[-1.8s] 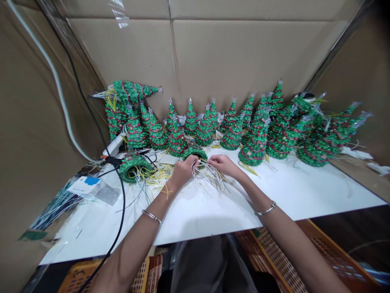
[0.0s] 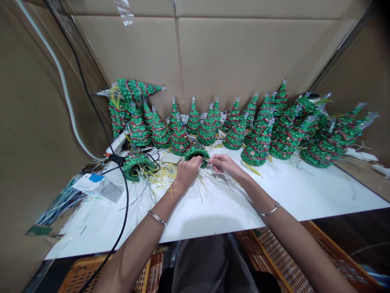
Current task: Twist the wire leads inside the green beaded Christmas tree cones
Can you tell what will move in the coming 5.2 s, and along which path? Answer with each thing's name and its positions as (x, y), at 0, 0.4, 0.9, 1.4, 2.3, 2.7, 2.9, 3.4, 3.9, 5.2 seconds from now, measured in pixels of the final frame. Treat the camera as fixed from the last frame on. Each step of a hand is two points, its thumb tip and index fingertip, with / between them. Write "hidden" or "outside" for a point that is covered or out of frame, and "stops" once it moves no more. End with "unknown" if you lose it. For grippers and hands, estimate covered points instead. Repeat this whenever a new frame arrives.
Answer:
right hand: (209, 161)/(210, 165) (207, 160)/(210, 165) (208, 160)/(209, 166) (208, 162)/(207, 167) (208, 159)/(206, 166) (208, 160)/(208, 166) (206, 162)/(206, 168) (207, 160)/(208, 167) (205, 163)/(208, 168) (207, 161)/(202, 165)

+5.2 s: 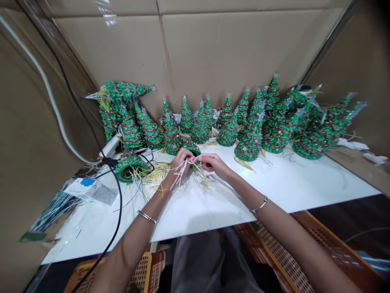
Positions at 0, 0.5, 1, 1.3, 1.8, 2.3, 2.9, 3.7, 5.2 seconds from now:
left hand: (194, 158)/(193, 159) (188, 155)/(192, 157) (184, 152)/(186, 154) (187, 157)/(190, 158) (187, 153)/(187, 152) stops
right hand: (198, 159)/(193, 163) (193, 171)/(194, 175) (198, 157)/(194, 155) (188, 161)/(183, 156) (189, 155)/(187, 161) stops

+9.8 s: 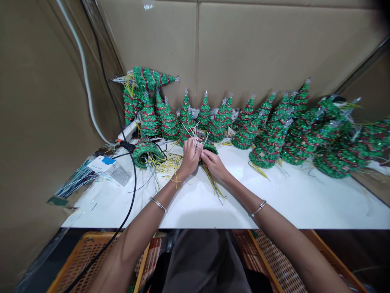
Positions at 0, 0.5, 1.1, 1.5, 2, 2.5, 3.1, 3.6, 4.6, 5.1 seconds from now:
left hand: (201, 144)/(203, 143) (200, 143)/(204, 142) (189, 136)/(194, 140) (171, 131)/(175, 133) (181, 132)/(182, 134) (184, 133)/(186, 134) (171, 130)/(173, 133) (182, 133)/(178, 131) (194, 141)/(194, 141) (198, 143)/(195, 143)

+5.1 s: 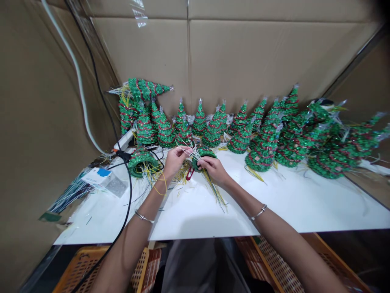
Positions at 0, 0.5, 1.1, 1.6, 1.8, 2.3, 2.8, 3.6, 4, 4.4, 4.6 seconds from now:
left hand: (193, 151)/(191, 151) (187, 147)/(186, 148) (183, 144)/(181, 144) (182, 146)/(180, 142) (189, 156)/(189, 154) (194, 154)/(193, 156) (170, 139)/(170, 141) (188, 148)/(188, 148) (184, 146)/(185, 146) (181, 143)/(180, 143) (163, 136)/(163, 134)

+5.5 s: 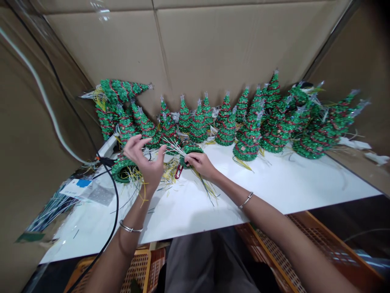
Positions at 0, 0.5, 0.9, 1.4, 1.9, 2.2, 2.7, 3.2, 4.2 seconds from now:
left hand: (165, 146)/(153, 140) (173, 147)/(174, 147) (163, 144)/(165, 143) (171, 151)/(169, 147) (167, 148)/(166, 150) (154, 142)/(156, 146) (175, 147)/(173, 146) (153, 142)/(153, 146) (181, 152)/(183, 152)

